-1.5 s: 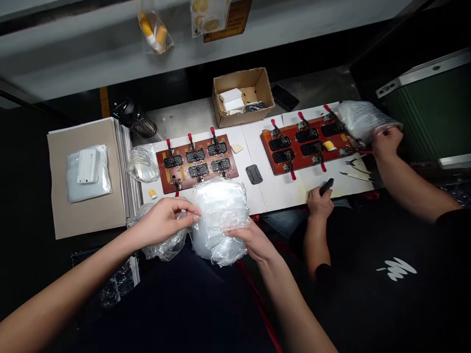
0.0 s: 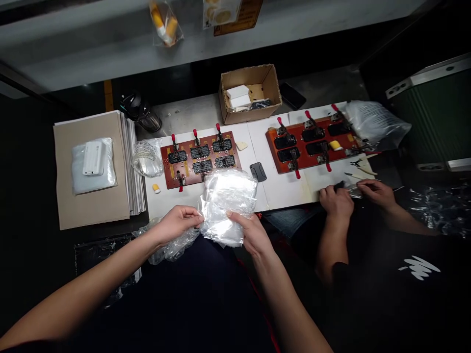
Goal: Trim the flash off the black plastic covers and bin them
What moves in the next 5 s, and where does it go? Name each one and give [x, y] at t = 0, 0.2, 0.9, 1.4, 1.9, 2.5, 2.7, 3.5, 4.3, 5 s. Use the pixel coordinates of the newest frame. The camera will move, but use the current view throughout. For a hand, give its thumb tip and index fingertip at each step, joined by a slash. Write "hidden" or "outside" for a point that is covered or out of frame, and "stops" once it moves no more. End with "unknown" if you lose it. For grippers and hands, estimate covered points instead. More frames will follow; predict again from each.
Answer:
bundle of clear plastic bags: [227, 207] [227, 206] [220, 210] [220, 210] [215, 212] [211, 210] [209, 209] [206, 215] stops
left hand: [207, 217]/[203, 226] [205, 213]/[201, 227] [199, 199]/[203, 190] [203, 198]/[201, 191] [206, 202]/[206, 203] [188, 205]/[196, 201] [184, 213]/[196, 208] [194, 203]/[196, 200] [193, 207]/[188, 203] [190, 209]/[183, 206]
right hand: [229, 211]/[228, 203] [227, 211]/[227, 204] [220, 221]/[224, 217] [219, 220]/[223, 217] [216, 221]/[220, 219] [216, 228]/[221, 226] [216, 226]/[220, 224] [206, 226]/[210, 225] stops

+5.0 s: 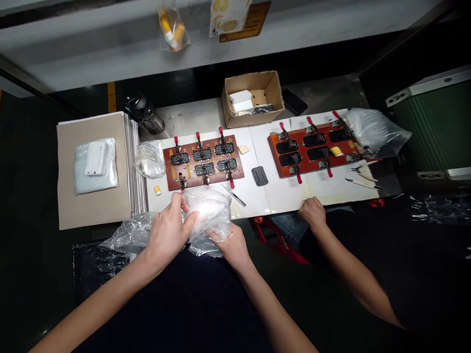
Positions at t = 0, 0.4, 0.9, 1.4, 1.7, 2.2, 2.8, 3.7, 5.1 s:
bundle of clear plastic bags: [206, 219] [207, 219] [206, 222] [205, 224] [203, 223] [202, 229] [164, 207] [162, 194] [150, 197]
left hand: [194, 212]/[187, 209] [196, 213]/[197, 212] [193, 216]/[197, 218] [190, 216]/[196, 221] [183, 206]/[181, 206] [197, 238]/[201, 225] [158, 215]/[162, 215] [151, 192]/[157, 192] [136, 195]/[139, 193]
right hand: [207, 231]/[212, 232] [208, 232]/[213, 232] [212, 236]/[215, 234] [211, 237]/[215, 236] [211, 235]/[216, 234] [182, 203]/[190, 201] [182, 166]/[182, 183] [164, 192]/[169, 190] [152, 198]/[157, 194]

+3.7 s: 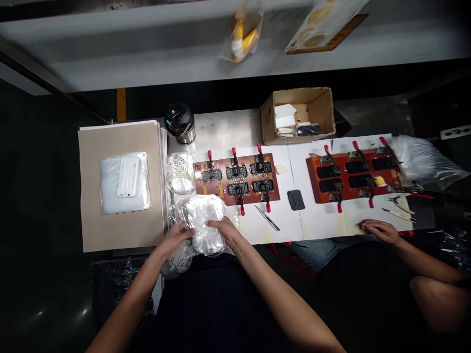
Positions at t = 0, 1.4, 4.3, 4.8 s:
bundle of clear plastic bags: [203, 225] [198, 235] [180, 171] [181, 174]
left hand: [196, 226]/[195, 220] [184, 234]/[182, 228] [178, 180]/[178, 181] [181, 184]/[182, 185]
right hand: [207, 224]/[207, 217] [204, 240]/[204, 230] unknown

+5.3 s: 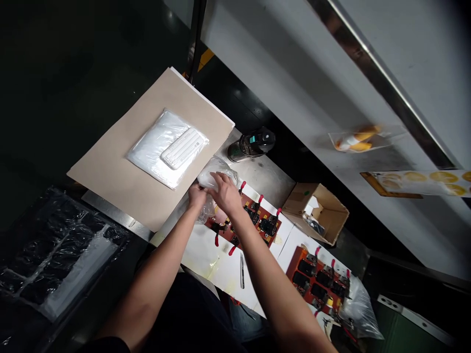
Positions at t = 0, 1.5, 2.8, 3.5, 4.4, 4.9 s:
left hand: [209, 182]/[209, 183] [205, 196]/[202, 199] [201, 195]/[199, 201] [196, 194]/[201, 202] [196, 190]/[194, 197] [196, 191]/[196, 196]
right hand: [209, 187]/[212, 174] [203, 190]/[206, 180] [220, 190]/[221, 189] [210, 164]/[215, 156] [214, 197]/[215, 204] [208, 202]/[206, 201]

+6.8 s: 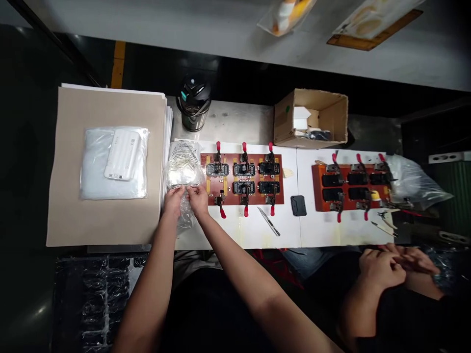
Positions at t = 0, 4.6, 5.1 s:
right hand: [189, 186]/[189, 189] outside outside

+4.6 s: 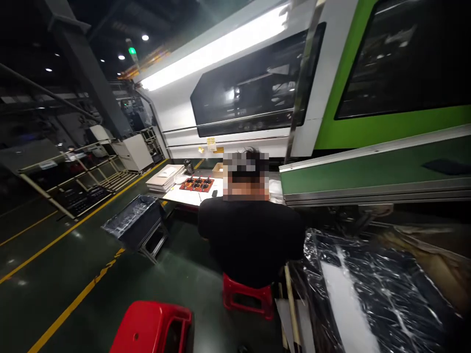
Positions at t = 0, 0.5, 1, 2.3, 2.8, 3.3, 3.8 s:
slim metal trimming knife: hidden [202, 195] [202, 195] [183, 185] [182, 177] stops
right hand: [229, 305]/[225, 295] [193, 202]/[190, 206] [191, 192]/[189, 195] [182, 185]/[181, 187] [182, 178]/[181, 179] stops

